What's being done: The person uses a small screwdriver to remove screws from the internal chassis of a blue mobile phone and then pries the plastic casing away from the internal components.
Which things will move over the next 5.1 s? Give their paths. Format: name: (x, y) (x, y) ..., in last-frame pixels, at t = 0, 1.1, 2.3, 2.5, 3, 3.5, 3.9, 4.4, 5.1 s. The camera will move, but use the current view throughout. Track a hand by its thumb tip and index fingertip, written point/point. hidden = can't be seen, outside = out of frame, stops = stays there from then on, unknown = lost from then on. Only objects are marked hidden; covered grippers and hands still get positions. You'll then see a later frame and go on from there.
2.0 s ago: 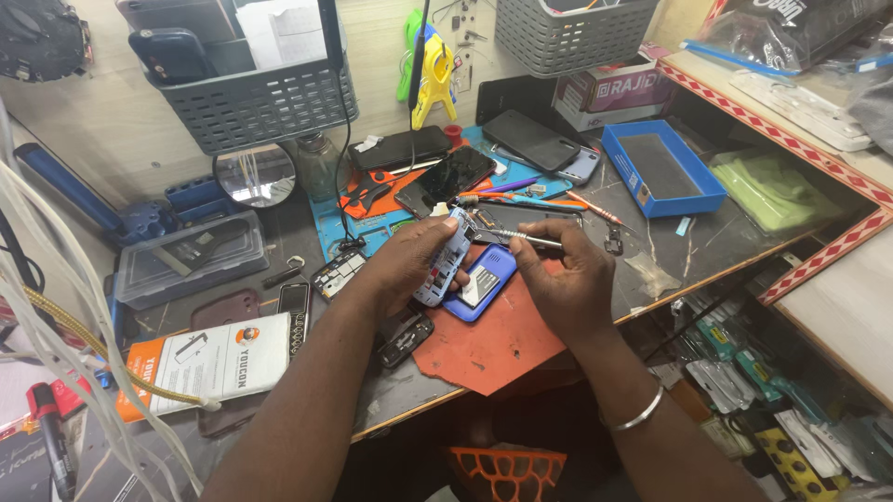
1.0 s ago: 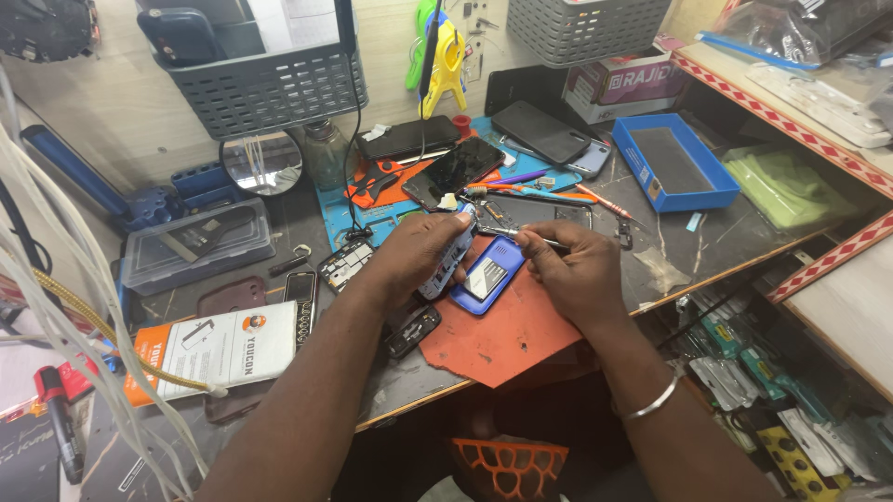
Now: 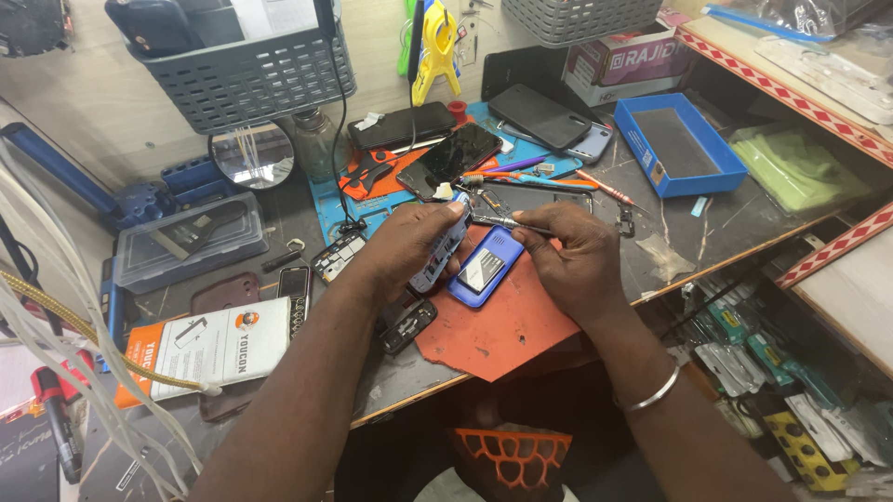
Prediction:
light blue mobile phone chassis: (441, 245) (446, 238) (460, 245) (463, 246) (467, 245) (466, 244) (477, 251) stops
small silver screwdriver: (512, 224) (518, 218) (541, 231) (545, 231) (546, 236) (555, 239) (559, 246) (565, 226) (556, 231)
left hand: (458, 202)/(468, 238) (460, 200)/(464, 236) (477, 207)/(484, 239) (480, 210)/(483, 245) (483, 210)/(486, 244) (480, 208)/(498, 222) (489, 214)/(515, 241) (488, 210)/(514, 193) (487, 212)/(513, 194)
right hand: (513, 230)/(517, 214) (525, 219)/(523, 223) (533, 240)/(552, 209) (544, 235)/(556, 204) (551, 232)/(557, 221) (560, 247)/(562, 239) (560, 253)/(561, 243) (573, 240)/(582, 234) (554, 240)/(561, 231)

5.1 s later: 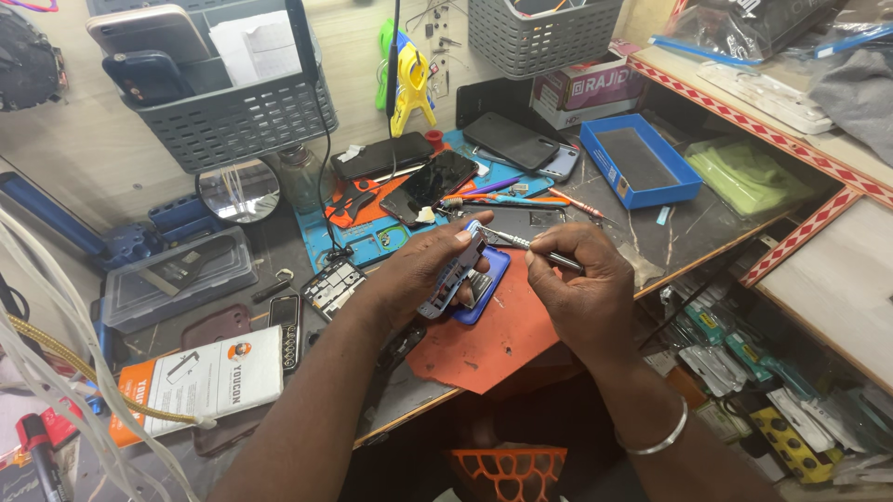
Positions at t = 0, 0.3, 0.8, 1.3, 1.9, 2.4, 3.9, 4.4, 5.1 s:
small silver screwdriver: (532, 247) (515, 250) (510, 253) (511, 247) (517, 252) (528, 255) (531, 260) (535, 266) (549, 279)
left hand: (466, 233)/(490, 215) (468, 234)/(486, 238) (467, 240)/(488, 217) (468, 240)/(488, 219) (472, 240)/(492, 221) (476, 242)/(496, 220) (483, 251)/(495, 222) (491, 261)/(477, 227) (469, 222)/(492, 243)
right hand: (531, 255)/(536, 247) (540, 246)/(514, 249) (520, 248)/(498, 254) (515, 249)/(502, 243) (526, 240)/(514, 266) (521, 259)/(524, 248) (530, 272)/(528, 251) (537, 276)/(540, 263) (549, 287)/(554, 272)

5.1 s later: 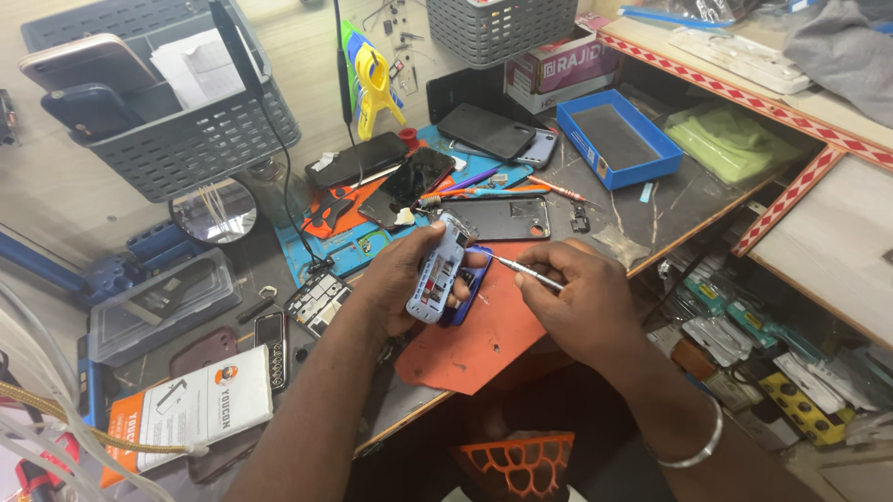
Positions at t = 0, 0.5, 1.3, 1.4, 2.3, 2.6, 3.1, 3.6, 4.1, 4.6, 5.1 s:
small silver screwdriver: (522, 269) (483, 285) (473, 278) (448, 277) (473, 276) stops
left hand: (435, 220)/(463, 239) (417, 220)/(458, 226) (425, 227)/(450, 212) (422, 225)/(450, 209) (422, 222)/(447, 211) (425, 223)/(450, 211) (424, 222)/(449, 210) (422, 217)/(453, 229) (422, 223)/(448, 207) (426, 225)/(451, 220) (426, 226)/(452, 237)
right hand: (522, 277)/(526, 262) (477, 294)/(474, 269) (469, 282)/(457, 275) (456, 292)/(447, 267) (458, 275)/(460, 260) (466, 278)/(466, 292) (465, 282)/(460, 260) (462, 286)/(463, 263) (479, 274)/(474, 291) (466, 285)/(469, 257) (486, 270)/(470, 273)

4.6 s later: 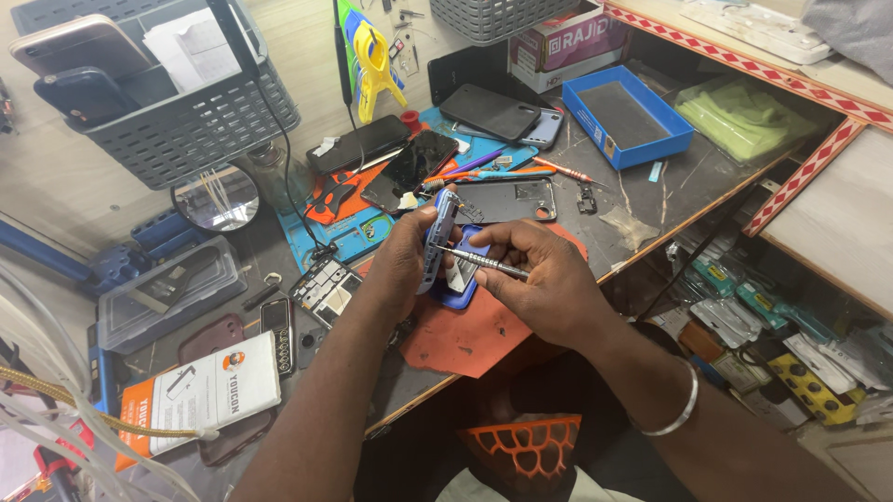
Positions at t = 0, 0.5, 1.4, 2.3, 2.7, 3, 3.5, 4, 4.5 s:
light blue mobile phone chassis: (437, 240) (439, 243) (449, 252) (450, 245) (458, 235) (454, 225) (451, 224) stops
small silver screwdriver: (483, 261) (479, 260) (525, 252) (500, 269) (505, 266) (489, 254) stops
left hand: (429, 209)/(455, 204) (429, 211)/(456, 222) (425, 188)/(470, 227) (435, 200)/(466, 225) (447, 202)/(462, 232) (444, 205)/(462, 222) (438, 204)/(457, 234) stops
right hand: (471, 270)/(473, 242) (491, 255)/(475, 259) (523, 258)/(527, 244) (495, 279)/(496, 260) (496, 268)/(498, 252) (496, 249)/(492, 274) (492, 259)/(485, 259) (491, 246)/(485, 268) (499, 234)/(490, 245)

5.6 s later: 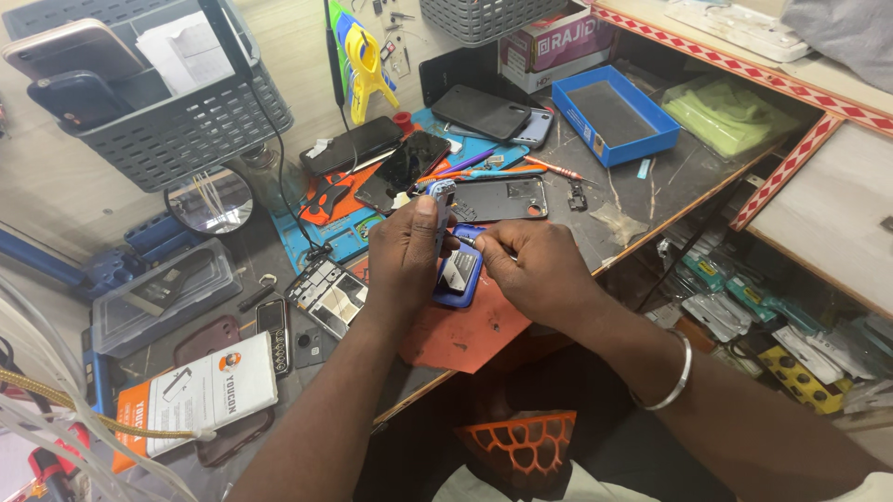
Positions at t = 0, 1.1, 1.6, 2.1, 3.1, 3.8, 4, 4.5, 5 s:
small silver screwdriver: (480, 247) (477, 247) (480, 247) (481, 248) (485, 243) (509, 244) (512, 247) (516, 250) (482, 294)
left hand: (426, 198)/(453, 222) (424, 197)/(452, 222) (422, 196)/(455, 223) (421, 195)/(455, 218) (411, 194)/(451, 208) (406, 188)/(451, 202) (415, 191)/(461, 205) (413, 188)/(454, 207) (366, 176)/(450, 194)
right hand: (481, 243)/(482, 250) (478, 251)/(473, 244) (476, 249)/(468, 239) (477, 246)/(472, 238) (475, 239)/(487, 225) (509, 255)/(520, 240) (510, 257)/(520, 242) (513, 261)/(524, 247) (473, 304)/(476, 286)

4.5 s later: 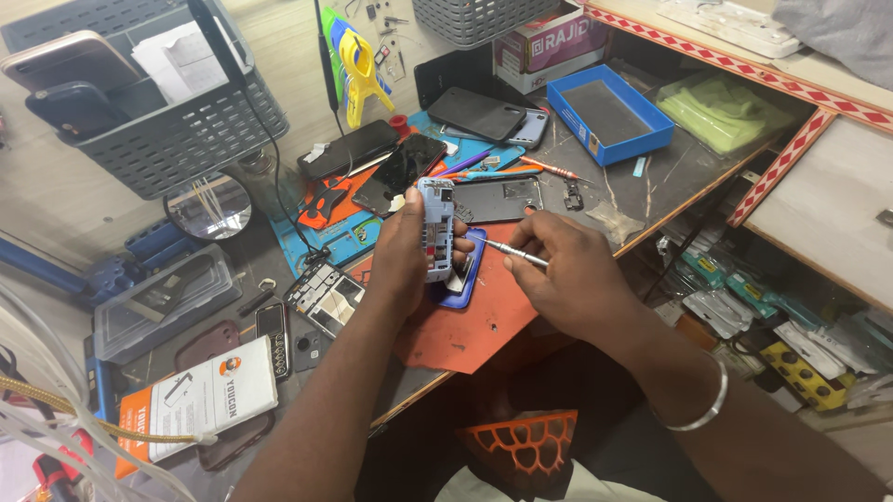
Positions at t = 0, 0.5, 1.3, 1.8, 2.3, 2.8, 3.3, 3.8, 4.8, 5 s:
small silver screwdriver: (511, 250) (477, 294) (460, 291) (456, 298) (460, 294) (452, 293) (453, 288) (456, 290) (470, 286) (469, 284)
left hand: (408, 190)/(449, 208) (361, 179)/(445, 195) (369, 180)/(444, 196) (399, 193)/(447, 234) (397, 190)/(448, 220) (391, 191)/(440, 204) (382, 190)/(439, 197) (372, 189)/(437, 192) (380, 188)/(434, 190) (383, 186)/(435, 190)
right hand: (509, 260)/(519, 246) (469, 304)/(471, 286) (463, 306)/(464, 288) (465, 294)/(468, 321) (471, 276)/(456, 297) (460, 288)/(463, 295) (458, 288)/(467, 310) (459, 286)/(462, 294) (463, 294)/(466, 280) (461, 298)/(460, 273)

